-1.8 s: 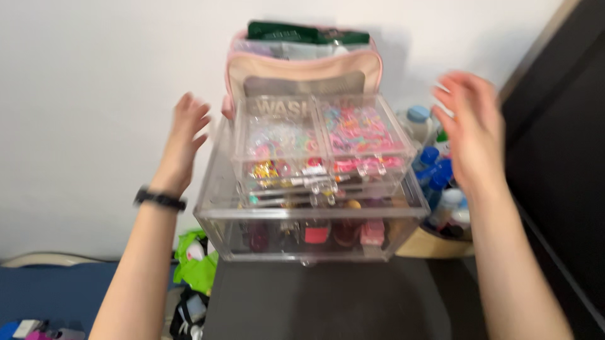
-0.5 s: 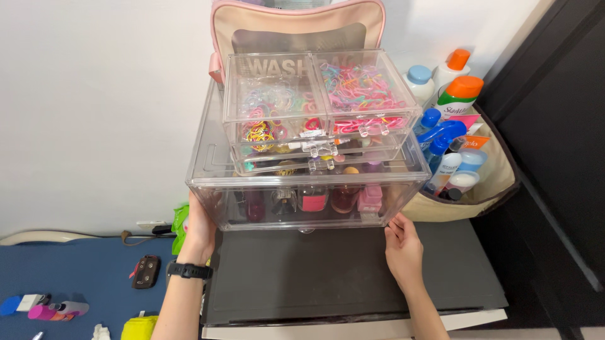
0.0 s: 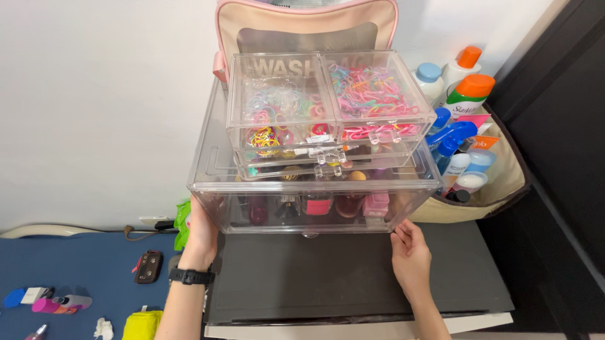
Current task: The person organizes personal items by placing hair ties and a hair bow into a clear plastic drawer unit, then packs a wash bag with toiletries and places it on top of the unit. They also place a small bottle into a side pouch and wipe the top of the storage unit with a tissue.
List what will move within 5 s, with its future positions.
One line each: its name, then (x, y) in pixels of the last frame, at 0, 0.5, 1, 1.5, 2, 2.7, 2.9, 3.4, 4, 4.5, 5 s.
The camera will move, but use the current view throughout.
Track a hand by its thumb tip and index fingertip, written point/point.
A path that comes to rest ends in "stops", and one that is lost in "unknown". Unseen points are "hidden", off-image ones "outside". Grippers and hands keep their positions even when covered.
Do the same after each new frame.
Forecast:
large clear drawer box with perfumes: (313, 189) (315, 189) (316, 188) (314, 187) (311, 185) (293, 174) stops
beige fabric basket of toiletries: (473, 170) (473, 170) (473, 170) (473, 170) (473, 170) (473, 170) (492, 177) (485, 175) (493, 180) (494, 181) (500, 183)
left hand: (193, 187)/(218, 177) (193, 186)/(214, 175) (234, 231)/(230, 212) (231, 228)/(230, 214) (230, 228)/(227, 216) (377, 265)/(375, 252) (442, 249)/(455, 214) (428, 213)/(431, 199) (430, 218)/(436, 213) (430, 217)/(437, 205) (469, 261)/(446, 235)
right hand: (394, 234)/(401, 219) (393, 236)/(402, 221) (392, 236)/(400, 221) (392, 235)/(401, 220) (391, 235)/(401, 220) (546, 231)/(569, 212) (543, 212)/(552, 185) (544, 197)/(543, 193) (548, 202)/(546, 199) (545, 208)/(547, 195) (511, 232)/(571, 198)

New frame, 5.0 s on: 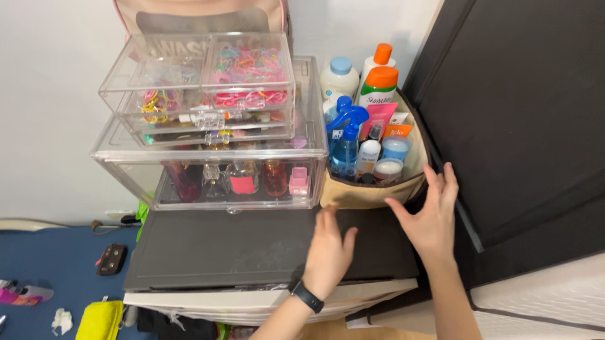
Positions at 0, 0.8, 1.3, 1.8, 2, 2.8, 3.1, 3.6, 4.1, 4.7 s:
small yellow spray bottle: hidden hidden hidden outside outside outside outside outside outside (69, 327)
white toilet paper roll: hidden hidden hidden outside outside outside outside outside outside (33, 323)
left hand: (353, 227)/(334, 204) (366, 236)/(358, 203) (364, 234)/(363, 201) (335, 245)/(336, 219) (318, 253)/(313, 227) outside outside outside outside (32, 329)/(28, 324)
right hand: (388, 200)/(428, 165) (372, 192)/(424, 165) (375, 201)/(423, 173) (274, 315)/(285, 287) (254, 335)/(257, 311) outside outside outside outside (73, 336)/(78, 318)

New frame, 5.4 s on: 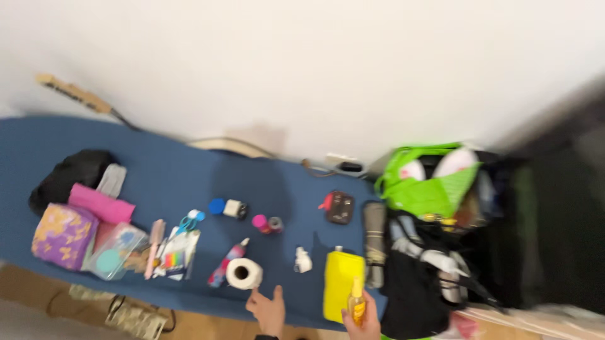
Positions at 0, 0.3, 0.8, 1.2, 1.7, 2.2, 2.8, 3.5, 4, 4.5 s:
small yellow spray bottle: (356, 303) outside outside outside outside outside outside outside outside outside
left hand: (279, 283)/(251, 283) (406, 316)/(377, 295) outside outside outside outside outside outside outside outside
right hand: (342, 306)/(358, 285) outside/(485, 337) outside outside outside outside outside outside outside outside

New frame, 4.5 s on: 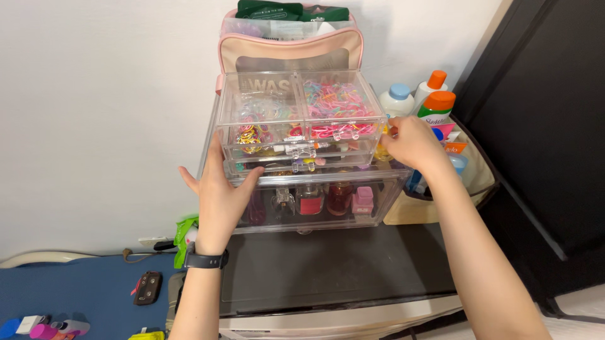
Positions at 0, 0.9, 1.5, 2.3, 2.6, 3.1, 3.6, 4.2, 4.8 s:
small clear drawer organizer with hair ties: (300, 123) (297, 126) (298, 122) (302, 119) (303, 116) (309, 108) stops
left hand: (261, 172)/(215, 133) (258, 174)/(208, 133) (254, 173)/(202, 132) (256, 172)/(207, 131) (258, 175)/(199, 133) (235, 234)/(208, 226) (251, 225)/(229, 224) (258, 228)/(240, 223) (263, 228)/(242, 226)
right hand: (381, 136)/(390, 128) (381, 150)/(389, 119) (356, 148)/(368, 124) (358, 149)/(367, 126) (358, 156)/(376, 127) (380, 233)/(392, 219) (365, 226)/(386, 213) (348, 234)/(367, 215) (349, 230)/(366, 215)

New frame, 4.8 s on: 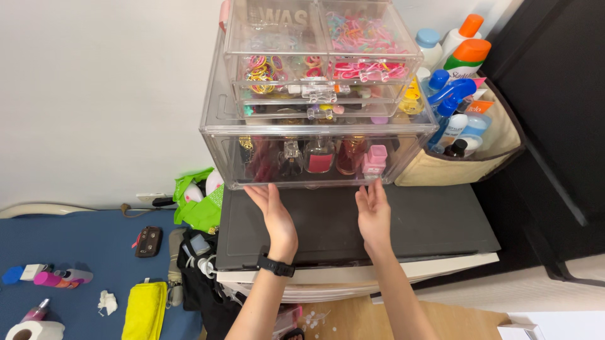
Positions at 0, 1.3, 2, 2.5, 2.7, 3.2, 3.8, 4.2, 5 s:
large clear drawer box with perfumes: (317, 135) (285, 134) stops
tall pink body mist bottle: (37, 313) (37, 313) (37, 313) (37, 313) (37, 313) (43, 316) outside outside outside
left hand: (271, 188)/(248, 187) (121, 309)/(117, 292) outside outside outside (39, 338)/(28, 328) outside outside outside
right hand: (359, 193)/(378, 179) (245, 251)/(252, 235) (31, 338)/(29, 331) outside outside (32, 329)/(31, 326) outside outside outside

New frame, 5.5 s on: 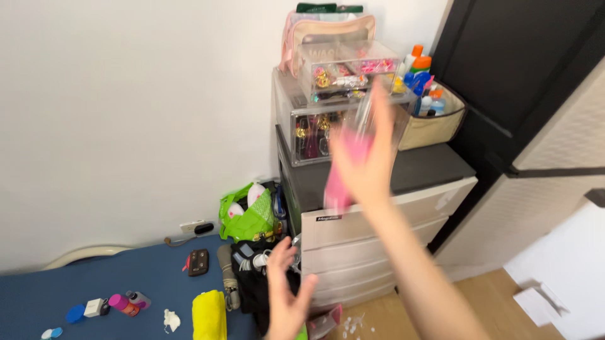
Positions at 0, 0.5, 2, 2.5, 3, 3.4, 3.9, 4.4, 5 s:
tall pink body mist bottle: (350, 156) (499, 33) (363, 181) (546, 233) (526, 287) (344, 276) (269, 115) (199, 254) (182, 323)
left hand: (313, 278)/(287, 245) (299, 261)/(274, 240) (270, 267)/(265, 257) (278, 260)/(275, 253) (302, 275)/(297, 266) (337, 337)/(322, 303) (251, 282)/(231, 266) (215, 280)/(198, 273) (191, 332)/(169, 333)
right hand: (341, 140)/(378, 96) outside (328, 185)/(359, 147) (527, 222)/(576, 204) (518, 258)/(562, 255) (327, 287)/(338, 256) (255, 102)/(278, 80) (197, 248)/(208, 217) (271, 308)/(269, 289)

